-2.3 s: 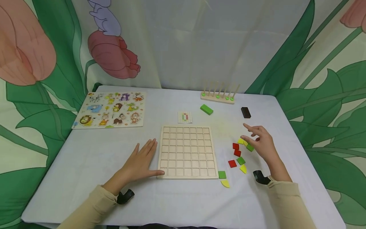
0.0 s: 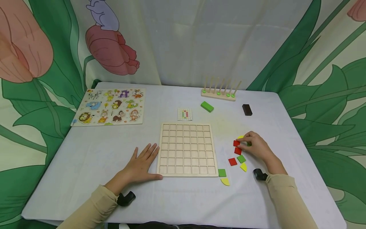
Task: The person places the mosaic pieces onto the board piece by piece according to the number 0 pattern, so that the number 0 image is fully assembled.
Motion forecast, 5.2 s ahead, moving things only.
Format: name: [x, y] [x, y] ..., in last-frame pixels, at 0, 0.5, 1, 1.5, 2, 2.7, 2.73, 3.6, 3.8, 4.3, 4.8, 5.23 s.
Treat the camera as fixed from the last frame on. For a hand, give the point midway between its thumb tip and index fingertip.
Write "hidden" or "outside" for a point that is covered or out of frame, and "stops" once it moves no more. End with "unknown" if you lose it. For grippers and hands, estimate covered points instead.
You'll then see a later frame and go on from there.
red square tile: [236, 143] [236, 143] [216, 127] [189, 129] [186, 133] stops
right hand: [241, 145] [241, 144] [219, 128] [192, 130] [188, 134] [190, 130] [190, 129] [225, 115] [239, 118] [245, 134] [243, 138] [244, 139]

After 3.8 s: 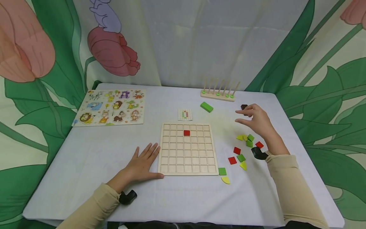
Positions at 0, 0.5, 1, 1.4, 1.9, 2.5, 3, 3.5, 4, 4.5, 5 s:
yellow quarter-circle tile: [240, 137] [240, 137] [239, 137] [240, 137] [240, 137] [238, 132] [198, 122] [181, 130] [181, 133] stops
right hand: [239, 117] [244, 133] [243, 137] [243, 138] [244, 138] [242, 133] [203, 122] [184, 129] [183, 133] stops

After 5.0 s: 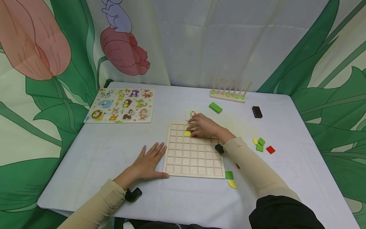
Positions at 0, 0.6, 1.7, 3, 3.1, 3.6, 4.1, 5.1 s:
right hand: [191, 133] [204, 127] [261, 135] [256, 171] stops

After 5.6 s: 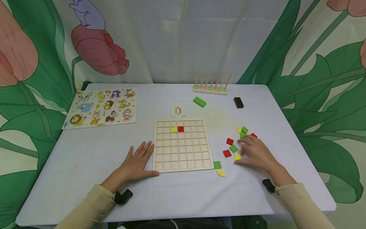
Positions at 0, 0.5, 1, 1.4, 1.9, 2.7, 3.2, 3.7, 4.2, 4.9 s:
yellow quarter-circle tile: [237, 157] [236, 155] [235, 155] [235, 155] [228, 137] [189, 126] [187, 127] stops
right hand: [242, 161] [241, 160] [239, 157] [238, 157] [231, 139] [191, 126] [189, 129] stops

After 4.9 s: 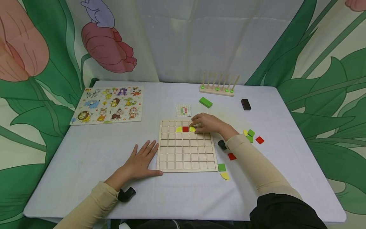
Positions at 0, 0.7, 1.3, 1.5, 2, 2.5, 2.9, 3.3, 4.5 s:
right hand: [194, 129] [194, 130] [198, 125] [202, 124] [233, 118] [245, 123] [248, 136] [248, 141] [241, 152]

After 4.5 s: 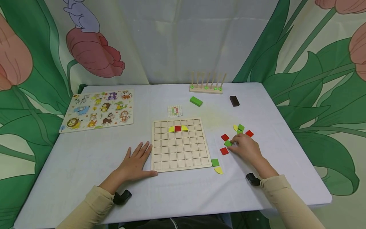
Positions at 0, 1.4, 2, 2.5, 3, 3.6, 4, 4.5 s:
green square tile: [228, 144] [173, 131] [172, 135] stops
right hand: [233, 147] [177, 132] [174, 136] [174, 136] [202, 118] [243, 123] [243, 128] [243, 128]

